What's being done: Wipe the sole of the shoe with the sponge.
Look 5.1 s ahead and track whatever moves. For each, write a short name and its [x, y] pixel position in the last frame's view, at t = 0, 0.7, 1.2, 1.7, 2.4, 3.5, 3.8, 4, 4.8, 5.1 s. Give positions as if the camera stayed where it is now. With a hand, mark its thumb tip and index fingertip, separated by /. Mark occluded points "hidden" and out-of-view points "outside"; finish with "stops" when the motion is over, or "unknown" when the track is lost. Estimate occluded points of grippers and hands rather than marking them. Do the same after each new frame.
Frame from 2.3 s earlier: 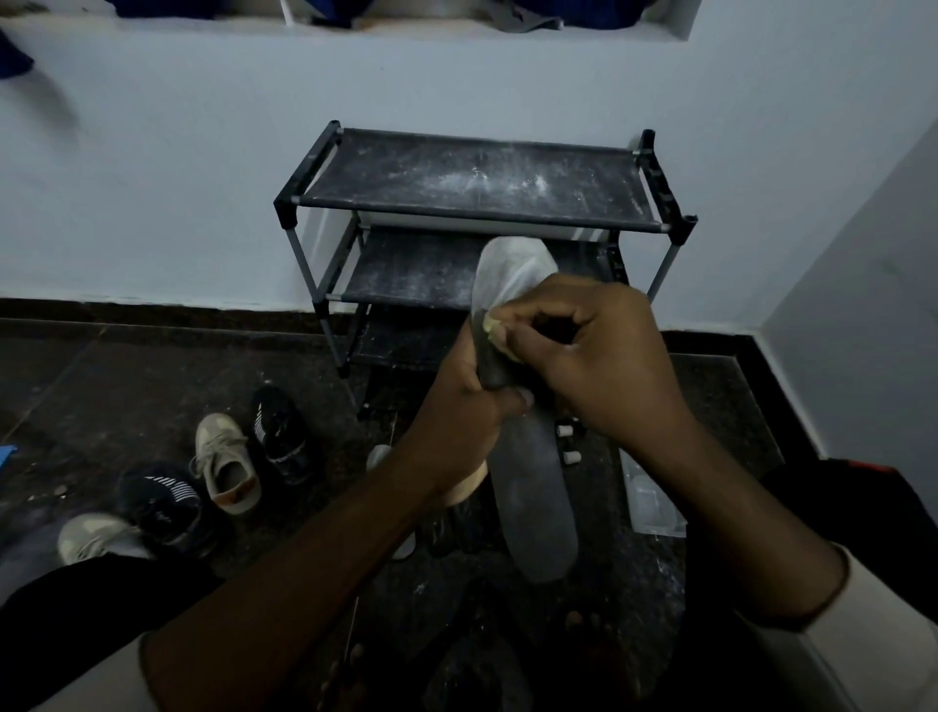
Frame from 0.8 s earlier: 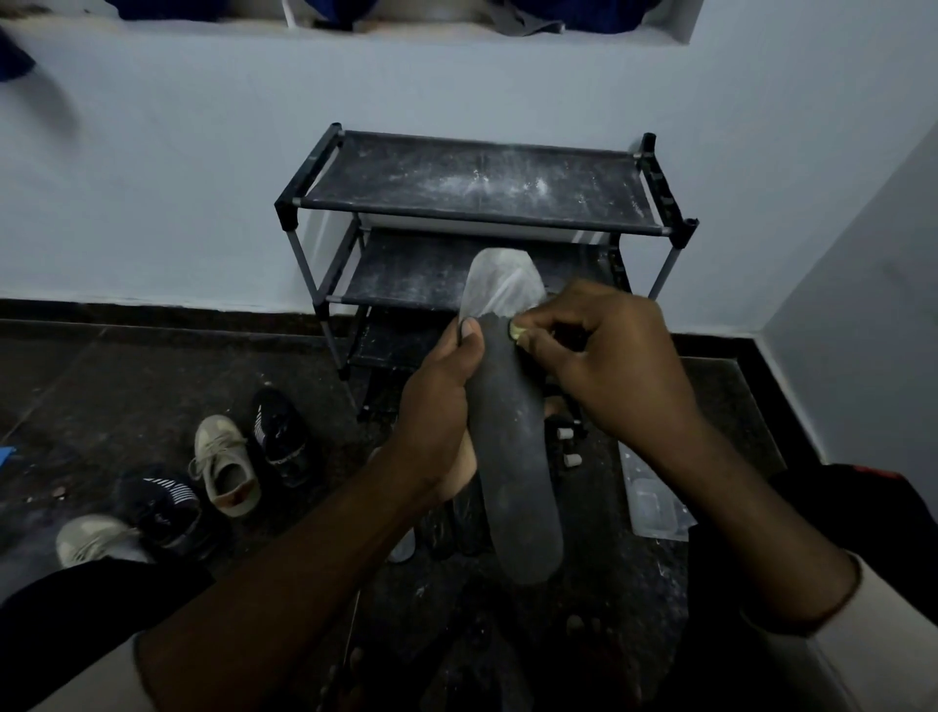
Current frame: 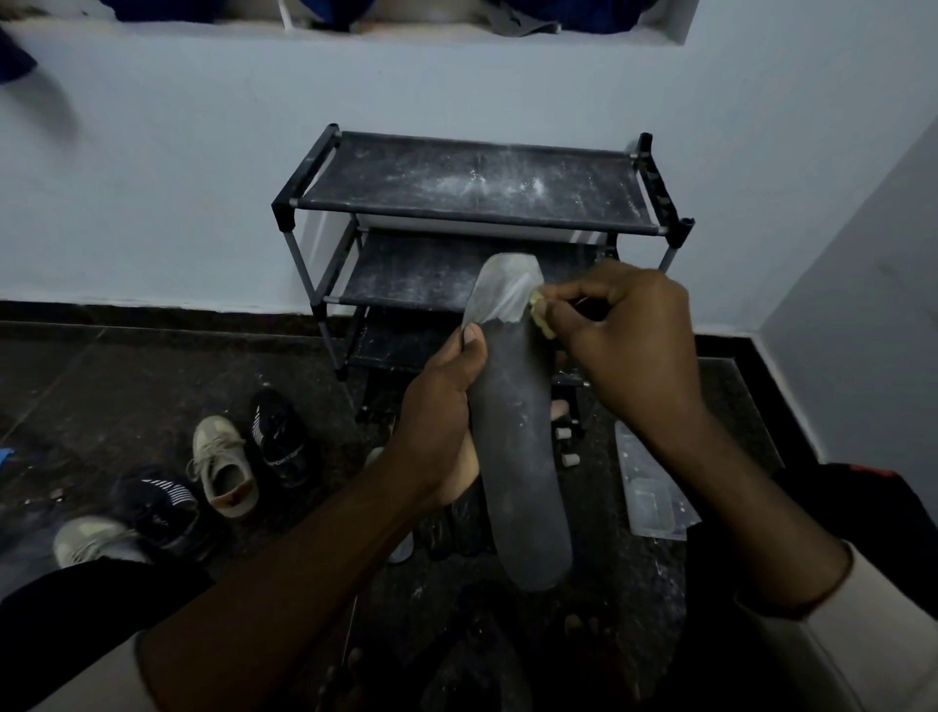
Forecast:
dark gray insole: [513, 421] [510, 423] [515, 428] [515, 429] [517, 429] [517, 445] [518, 445] [522, 449] [523, 461] [521, 465]
small yellow sponge: [539, 311] [528, 333] [539, 304] [511, 331] [515, 318] [510, 338] [525, 329] [525, 314] [523, 321] [517, 328]
left hand: [479, 331]/[513, 322] [478, 334]/[509, 321] [482, 339]/[516, 328] [487, 338]/[518, 328] [511, 363]/[530, 331] [508, 370]/[512, 320] [505, 367]/[513, 320] [508, 372]/[516, 331] [507, 379]/[522, 341] [507, 382]/[524, 338]
right hand: [549, 300]/[543, 295] [536, 318]/[530, 316] [548, 292]/[544, 283] [524, 323]/[518, 316] [525, 307]/[516, 297] [519, 321]/[511, 307] [536, 312]/[528, 299] [533, 299]/[526, 285] [533, 305]/[524, 294] [524, 308]/[513, 300]

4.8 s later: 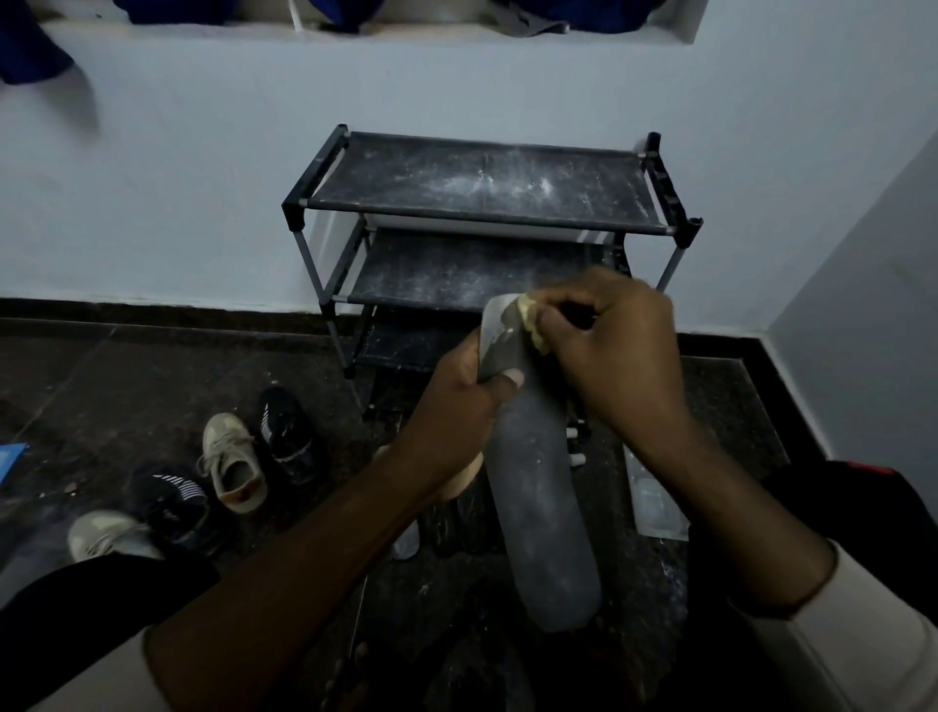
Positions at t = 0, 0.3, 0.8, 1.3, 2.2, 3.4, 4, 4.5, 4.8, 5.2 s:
dark gray insole: [529, 460] [528, 464] [525, 477] [525, 471] [516, 474] [414, 427] [367, 469] [349, 503] stops
small yellow sponge: [531, 320] [525, 328] [495, 353] [508, 342] [519, 334] [447, 408] [388, 458] [365, 508] [359, 517] [375, 503]
left hand: [514, 378]/[529, 340] [514, 381]/[531, 338] [511, 388]/[525, 334] [522, 399]/[530, 329] [516, 400]/[519, 321] [410, 369]/[406, 344] [354, 459]/[351, 464] [330, 510]/[327, 510] [330, 519]/[319, 526] [334, 520]/[325, 524]
right hand: [541, 305]/[531, 293] [531, 308]/[521, 300] [501, 328]/[484, 322] [518, 325]/[510, 319] [524, 310]/[518, 320] [446, 395]/[440, 395] [392, 450]/[391, 458] [366, 498]/[369, 503] [362, 507]/[363, 516] [377, 497]/[376, 509]

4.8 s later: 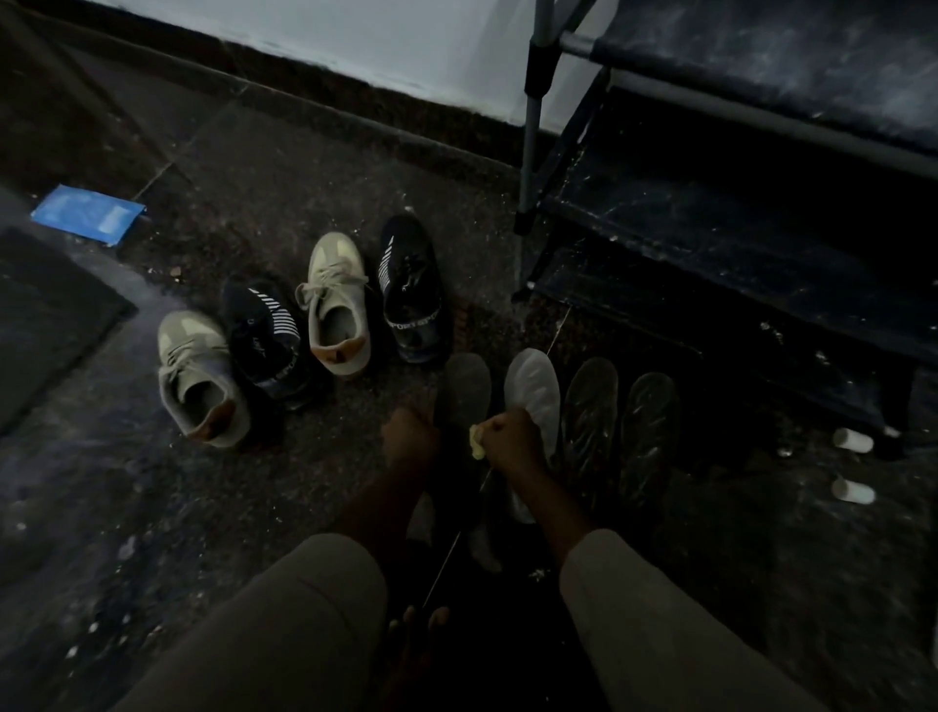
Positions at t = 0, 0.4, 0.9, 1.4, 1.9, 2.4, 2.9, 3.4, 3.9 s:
gray insole with white streaks: [535, 418] [535, 418] [535, 418] [536, 427] [588, 418] hidden hidden hidden hidden
small yellow sponge: [476, 440] [504, 433] [525, 430] [552, 427] [584, 423] outside hidden hidden hidden
left hand: [437, 427]/[422, 428] [442, 428]/[430, 427] [525, 429]/[510, 421] [530, 426]/[521, 418] [549, 409]/[558, 393] [922, 329]/outside unknown
right hand: [484, 431]/[481, 440] [507, 425]/[502, 442] [551, 438]/[551, 449] [543, 447]/[540, 465] [592, 418]/[584, 430] outside unknown

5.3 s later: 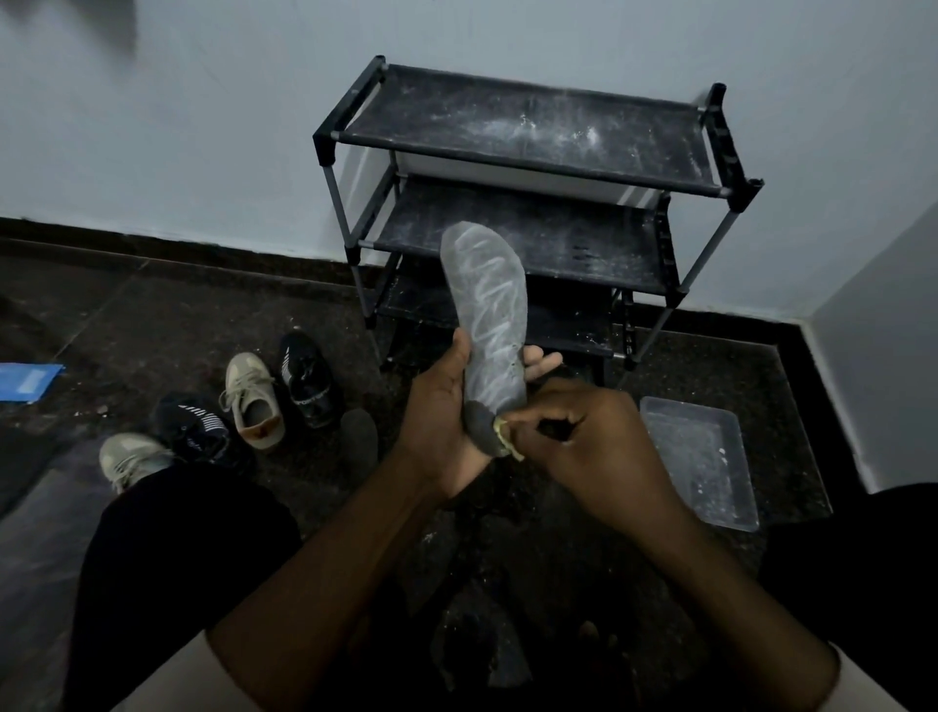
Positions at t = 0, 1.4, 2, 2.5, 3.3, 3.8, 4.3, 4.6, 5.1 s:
gray insole with white streaks: [492, 339] [489, 335] [497, 337] [503, 335] [506, 336] [520, 346] [512, 348] [512, 348] [486, 360]
small yellow sponge: [506, 435] [522, 431] [512, 428] [529, 407] [503, 425] [509, 414] [493, 432] [497, 430] [497, 447]
left hand: [467, 334]/[531, 344] [468, 328]/[526, 341] [470, 336]/[544, 364] [474, 338]/[545, 353] [481, 338]/[554, 364] [489, 342]/[557, 356] [483, 342]/[552, 362] [481, 339]/[560, 359] [454, 322]/[526, 326]
right hand: [511, 428]/[503, 417] [527, 423]/[522, 425] [524, 425]/[513, 424] [538, 398]/[527, 397] [518, 419]/[504, 411] [516, 401]/[507, 391] [504, 417]/[492, 404] [508, 421]/[496, 409] [498, 432]/[492, 419]

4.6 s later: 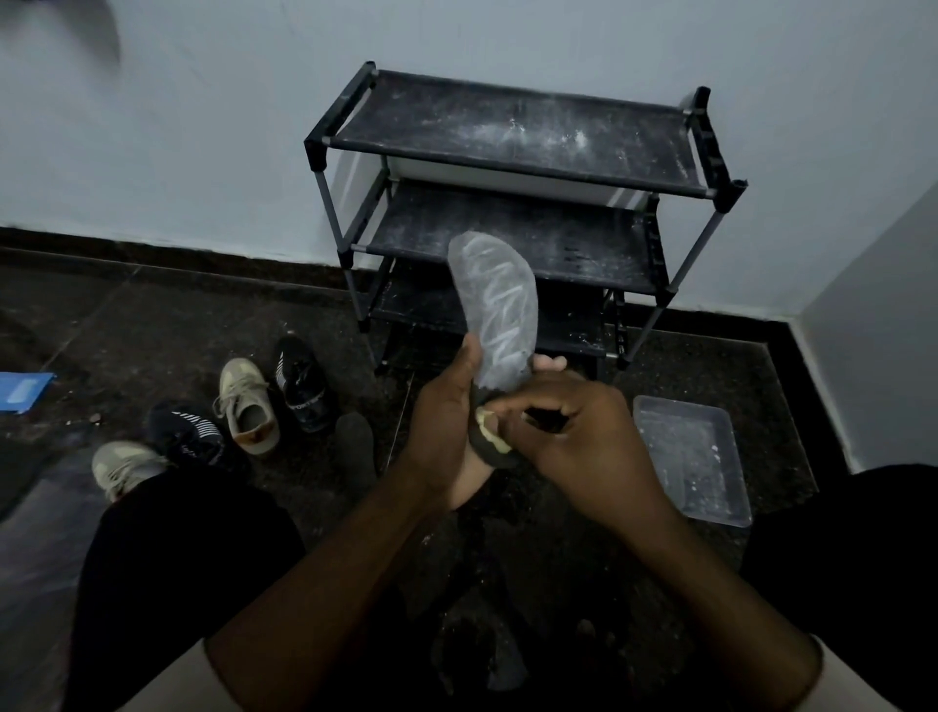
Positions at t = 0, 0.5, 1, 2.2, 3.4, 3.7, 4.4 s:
gray insole with white streaks: [503, 348] [478, 361] [486, 355] [496, 358] [509, 358] stops
small yellow sponge: [490, 429] [489, 445] [513, 397] [518, 403] [494, 403] [495, 401] [483, 414]
left hand: [472, 340]/[550, 358] [445, 323]/[517, 326] [458, 326]/[537, 351] [468, 331]/[546, 347] [475, 336]/[543, 356] stops
right hand: [500, 420]/[488, 408] [490, 431]/[484, 419] [525, 399]/[515, 387] [526, 395]/[516, 388] [507, 400]/[499, 405] [508, 397]/[498, 396] [496, 407]/[485, 404]

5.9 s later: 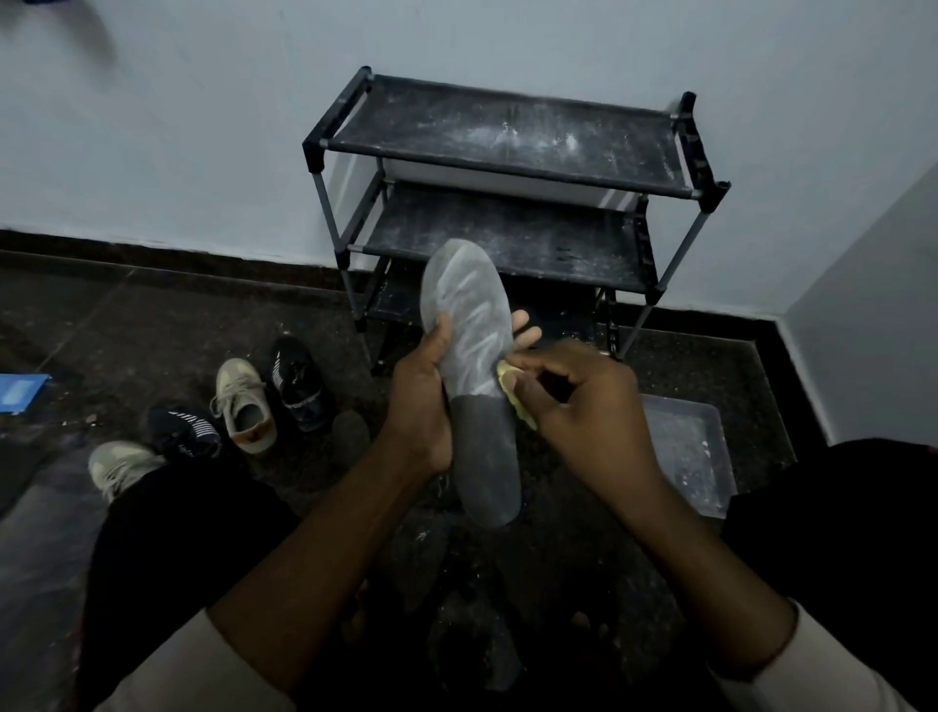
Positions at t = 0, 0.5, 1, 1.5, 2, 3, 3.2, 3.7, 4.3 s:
gray insole with white streaks: [476, 382] [478, 384] [487, 390] [485, 391] [493, 396] [495, 397] [489, 382] [501, 386] [501, 388]
small yellow sponge: [513, 388] [497, 393] [524, 384] [504, 410] [517, 393] [506, 393] [496, 400] [490, 411] [482, 438]
left hand: [458, 323]/[515, 335] [459, 328]/[516, 332] [465, 332]/[516, 334] [467, 330]/[515, 328] [481, 336]/[528, 339] [485, 332]/[537, 341] [467, 324]/[519, 326] [481, 329]/[531, 326] [480, 331]/[530, 329]
right hand: [514, 377]/[508, 358] [505, 397]/[500, 397] [532, 366]/[522, 366] [510, 396]/[505, 398] [526, 370]/[517, 369] [515, 377]/[506, 354] [505, 418]/[483, 371] [497, 418]/[485, 397] [489, 434]/[476, 418]

